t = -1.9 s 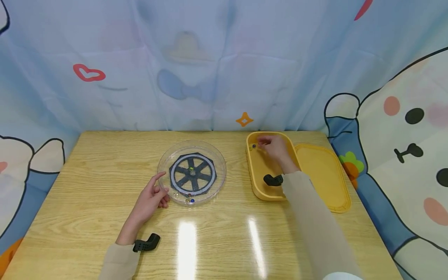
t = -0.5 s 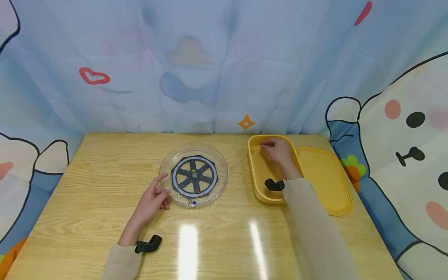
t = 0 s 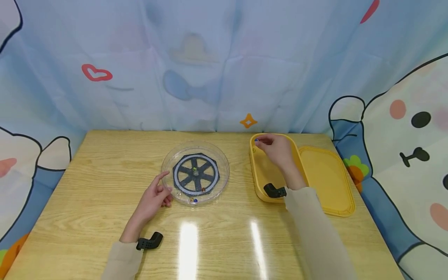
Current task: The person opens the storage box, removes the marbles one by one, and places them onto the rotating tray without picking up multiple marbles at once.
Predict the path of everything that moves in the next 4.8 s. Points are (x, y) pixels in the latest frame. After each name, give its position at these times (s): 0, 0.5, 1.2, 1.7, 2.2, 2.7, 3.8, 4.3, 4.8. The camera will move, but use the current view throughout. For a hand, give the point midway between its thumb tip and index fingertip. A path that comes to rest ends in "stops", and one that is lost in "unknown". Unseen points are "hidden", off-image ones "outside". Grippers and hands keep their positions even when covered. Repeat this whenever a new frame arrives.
blue glass marble: (257, 142) (232, 158) (210, 172) (211, 188) stops
yellow glass marble: (254, 150) (254, 150) (254, 150) (254, 150) (254, 150) (254, 150) (255, 151) (258, 145) (235, 151)
right hand: (267, 141) (245, 158) (223, 172) (232, 165) (264, 141) (266, 145) (266, 152) (268, 145) (246, 151)

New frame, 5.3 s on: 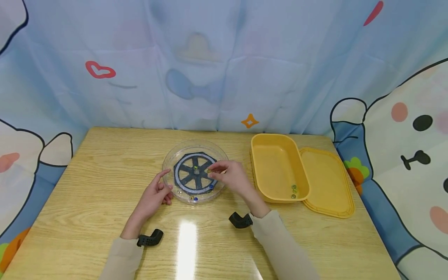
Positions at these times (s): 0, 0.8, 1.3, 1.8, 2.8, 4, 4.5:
yellow glass marble: (206, 170) (204, 176) (208, 195) stops
right hand: (221, 172) (218, 175) (240, 158) (272, 150) (283, 186) (270, 149) (269, 149)

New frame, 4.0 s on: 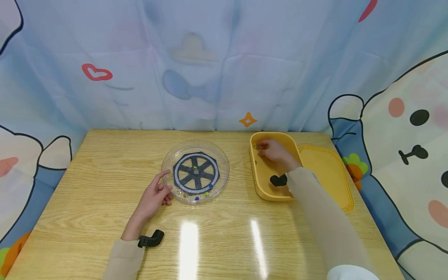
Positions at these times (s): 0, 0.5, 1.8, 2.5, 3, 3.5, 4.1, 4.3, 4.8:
pale greenish glass marble: (256, 162) (256, 162) (262, 145) (233, 151) (215, 164) (211, 172) (200, 198) stops
right hand: (268, 148) (268, 148) (271, 144) (245, 152) (228, 166) (224, 172) (235, 161) (244, 153) (267, 141)

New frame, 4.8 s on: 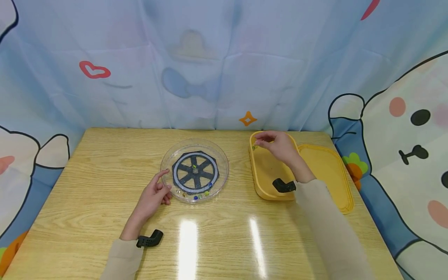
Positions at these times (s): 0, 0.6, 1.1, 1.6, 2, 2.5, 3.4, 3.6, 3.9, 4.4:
green glass marble: (254, 147) (254, 147) (254, 147) (255, 149) (255, 149) (259, 146) (243, 146) (231, 152) (216, 161) (206, 171)
right hand: (267, 140) (271, 141) (268, 146) (266, 147) (266, 147) (271, 143) (254, 147) (243, 152) (230, 161) (219, 171)

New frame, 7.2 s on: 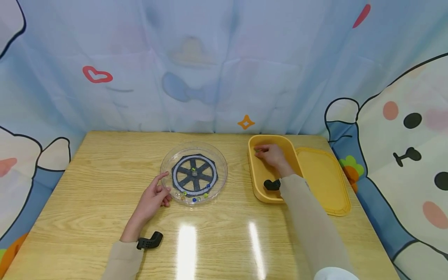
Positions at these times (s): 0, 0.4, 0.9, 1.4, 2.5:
green glass marble: (256, 150) (256, 150) (256, 142) (243, 141) (202, 177)
right hand: (266, 150) (267, 151) (265, 142) (253, 142) (216, 176)

